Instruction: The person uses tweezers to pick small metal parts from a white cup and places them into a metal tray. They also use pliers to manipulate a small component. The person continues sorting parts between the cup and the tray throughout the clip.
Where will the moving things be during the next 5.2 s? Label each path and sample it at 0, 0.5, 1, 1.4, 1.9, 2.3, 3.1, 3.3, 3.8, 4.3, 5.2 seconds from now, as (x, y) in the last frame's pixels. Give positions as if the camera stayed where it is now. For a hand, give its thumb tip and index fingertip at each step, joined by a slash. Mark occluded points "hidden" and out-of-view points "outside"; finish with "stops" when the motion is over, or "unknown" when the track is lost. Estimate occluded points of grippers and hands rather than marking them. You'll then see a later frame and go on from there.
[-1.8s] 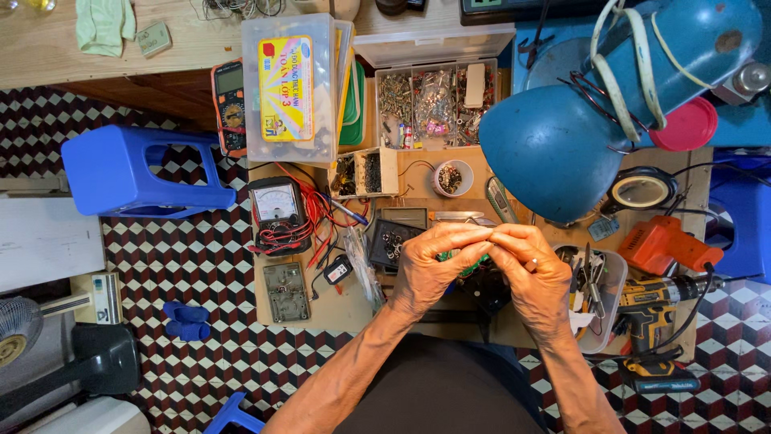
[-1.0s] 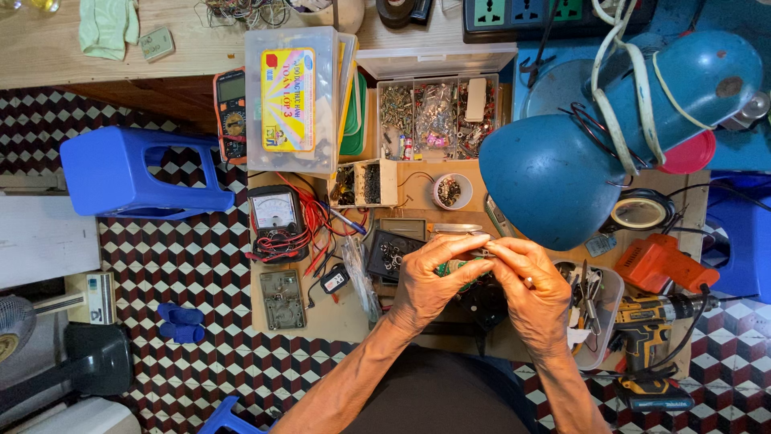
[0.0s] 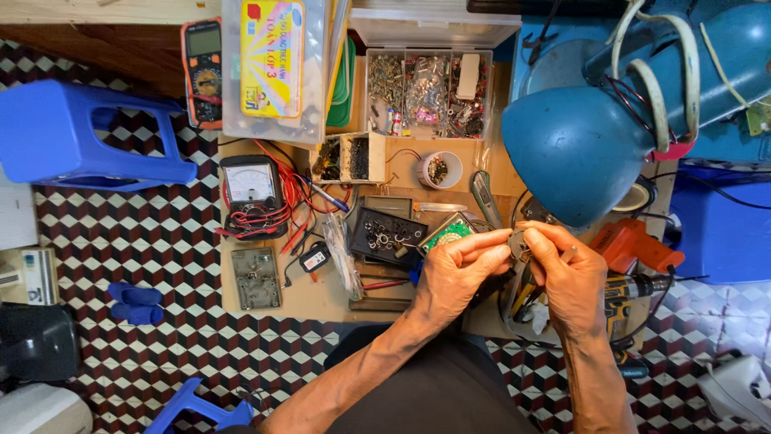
small black round dial knob: (519, 244) (566, 265) (581, 271) (602, 282) (572, 278) (471, 273) (436, 247) (431, 241) (390, 263) (398, 296) (409, 319)
left hand: (500, 254)/(506, 234) (543, 271)/(552, 251) (557, 278)/(566, 258) (573, 290)/(585, 272) (552, 274)/(567, 265) (453, 275)/(464, 267) (415, 244)/(434, 236) (411, 239)/(429, 233) (316, 261)/(316, 261) (290, 255)/(292, 256) (385, 283)/(392, 272)
right hand: (530, 236)/(521, 227) (579, 259)/(578, 246) (597, 268)/(594, 256) (618, 280)/(615, 266) (587, 272)/(586, 266) (472, 282)/(474, 261) (428, 252)/(434, 238) (424, 249)/(432, 234) (386, 270)/(398, 253) (394, 300)/(404, 285) (408, 324)/(415, 318)

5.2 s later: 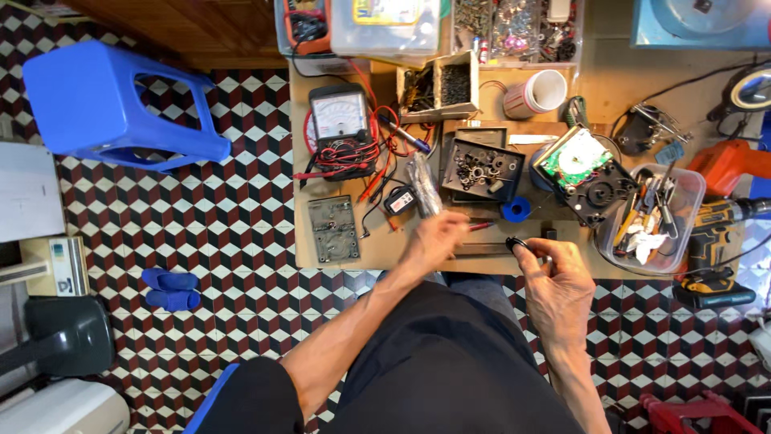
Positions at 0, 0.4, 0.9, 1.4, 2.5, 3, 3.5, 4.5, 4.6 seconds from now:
small black round dial knob: (518, 246) (546, 244) (590, 196) hidden hidden hidden hidden hidden hidden
black rectangular tray of washers and small parts: (483, 170) (483, 170) (476, 172) (521, 123) (628, 82) (623, 86) (635, 86) stops
metal tweezers: hidden hidden hidden (655, 243) (698, 136) (658, 138) (681, 142) (662, 150) (670, 152)
left hand: (468, 226)/(469, 218) (455, 158)/(437, 147) (440, 158)/(436, 157) (449, 139)/(454, 129) (532, 122)/(522, 118) (542, 125)/(528, 121) (545, 127)/(536, 122) (542, 137)/(533, 126) (541, 137)/(533, 124)
right hand: (519, 250)/(524, 245) (552, 242)/(556, 237) (600, 192)/(595, 195) (717, 194)/(684, 189) (678, 129)/(696, 120) (626, 130)/(644, 117) (654, 136)/(672, 126) (642, 145)/(661, 139) (648, 148)/(669, 144)

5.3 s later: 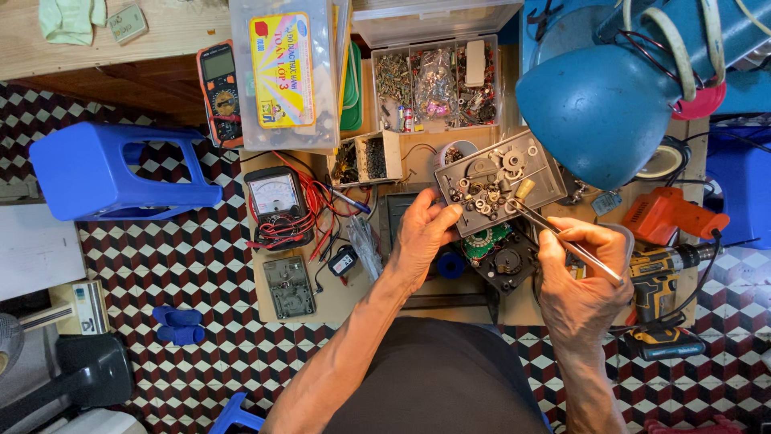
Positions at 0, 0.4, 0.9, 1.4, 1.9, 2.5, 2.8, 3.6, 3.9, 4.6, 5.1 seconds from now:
metal tweezers: (567, 242) (546, 238) (563, 242) (556, 249) (549, 231) (532, 227) (549, 238) (535, 235) (550, 234) (551, 235) (542, 240)
right hand: (549, 233)/(566, 235) (530, 233)/(546, 231) (551, 236)/(565, 236) (542, 245)/(558, 248) (531, 227)/(547, 226) (516, 222)/(532, 218) (531, 230)/(548, 228) (516, 233)/(533, 227) (531, 229)/(547, 223) (534, 231)/(551, 223) (524, 237)/(546, 232)

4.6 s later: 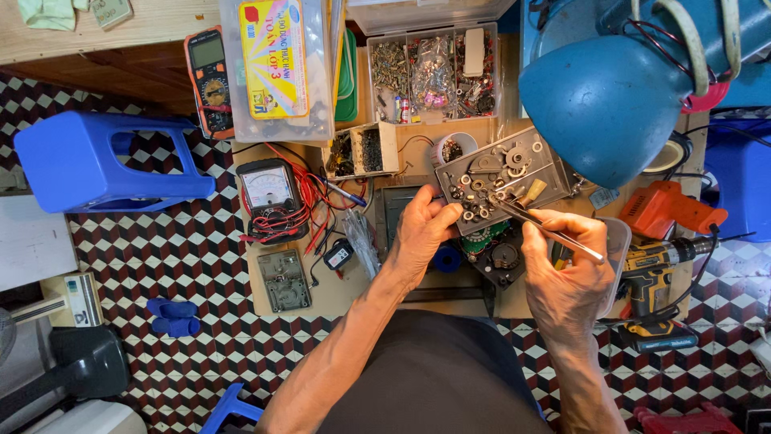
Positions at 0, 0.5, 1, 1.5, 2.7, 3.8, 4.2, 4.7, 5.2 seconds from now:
black rectangular tray of washers and small parts: (502, 181) (505, 183) (503, 184) (504, 183) (513, 184) (499, 183) (496, 190) (497, 193) (450, 199)
metal tweezers: (549, 230) (540, 235) (585, 232) (605, 238) (514, 215) (527, 217) (530, 213) (534, 216) (577, 224)
left hand: (457, 206)/(457, 194) (459, 210)/(459, 196) (454, 203)/(459, 194) (463, 203)/(460, 180) (483, 213)/(486, 185) (461, 201)/(480, 182) (454, 202)/(475, 189) (456, 206)/(476, 190) (425, 218)/(439, 196)
right hand: (532, 226)/(549, 218) (522, 232)/(545, 227) (569, 230)/(595, 222) (600, 236)/(624, 231) (498, 212)/(505, 196) (504, 217)/(511, 222) (500, 219)/(503, 206) (502, 219)/(508, 208) (543, 219)/(544, 208)

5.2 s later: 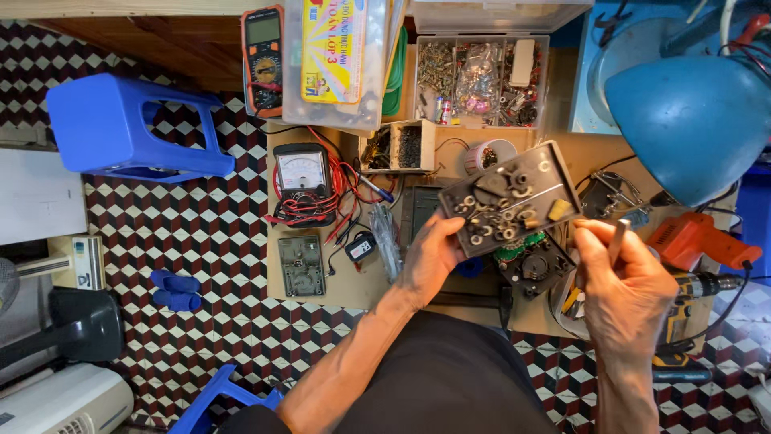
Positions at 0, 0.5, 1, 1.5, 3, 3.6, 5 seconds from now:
black rectangular tray of washers and small parts: (510, 200) (402, 226) (423, 224) (459, 204) stops
metal tweezers: (616, 244) (613, 287) (585, 305) (600, 313) (567, 222) (600, 237) (546, 191)
white cup of small metal parts: (490, 157) (490, 157) (490, 157) (490, 157) (520, 206) (526, 208) (516, 184)
left hand: (455, 220)/(471, 200) (384, 236)/(387, 226) (404, 217)/(391, 207) (449, 175)/(451, 157) (527, 224)/(526, 170) (526, 228)/(524, 174) (512, 209)/(513, 149)
right hand: (581, 235)/(581, 225) (630, 259)/(601, 252) (608, 284)/(578, 284) (651, 298)/(600, 304) (548, 208)/(560, 194) (569, 219)/(582, 221) (607, 216)/(624, 212)

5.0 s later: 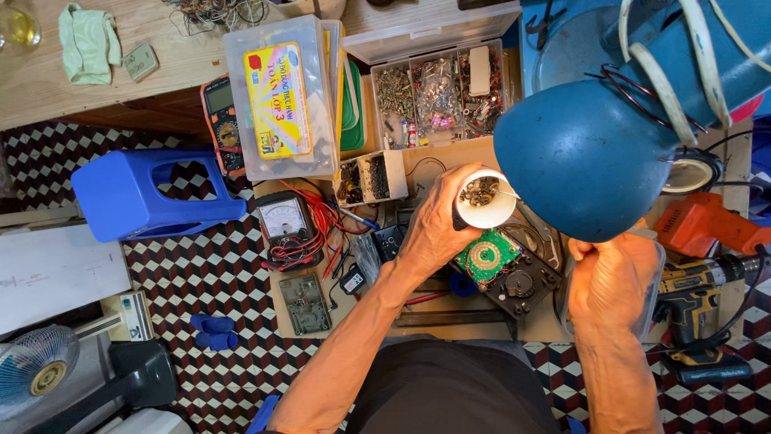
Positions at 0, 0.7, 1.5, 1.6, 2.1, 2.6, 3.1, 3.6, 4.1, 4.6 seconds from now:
metal tweezers: (522, 200) (524, 196) (527, 198) (528, 198) (530, 200) (537, 224) (535, 234) (543, 251) (536, 236) (561, 238)
white cup of small metal parts: (485, 200) (478, 177) (470, 174) stops
left hand: (490, 225)/(476, 166) (478, 201)/(465, 154) (485, 203)/(481, 182) (482, 202)/(480, 182) (474, 191)/(476, 178) (453, 175)/(452, 171) (453, 174)/(461, 172) (455, 187)/(471, 174) (471, 221)/(494, 181) (492, 241)/(505, 200)
right hand: (589, 218)/(605, 212) (605, 206)/(606, 212) (558, 205)/(582, 191) (557, 205)/(583, 191) (593, 204)/(590, 201) (588, 225)/(589, 223) (593, 227)/(588, 234) (591, 230)/(578, 237) (496, 235)/(506, 217) (524, 237)/(516, 233)

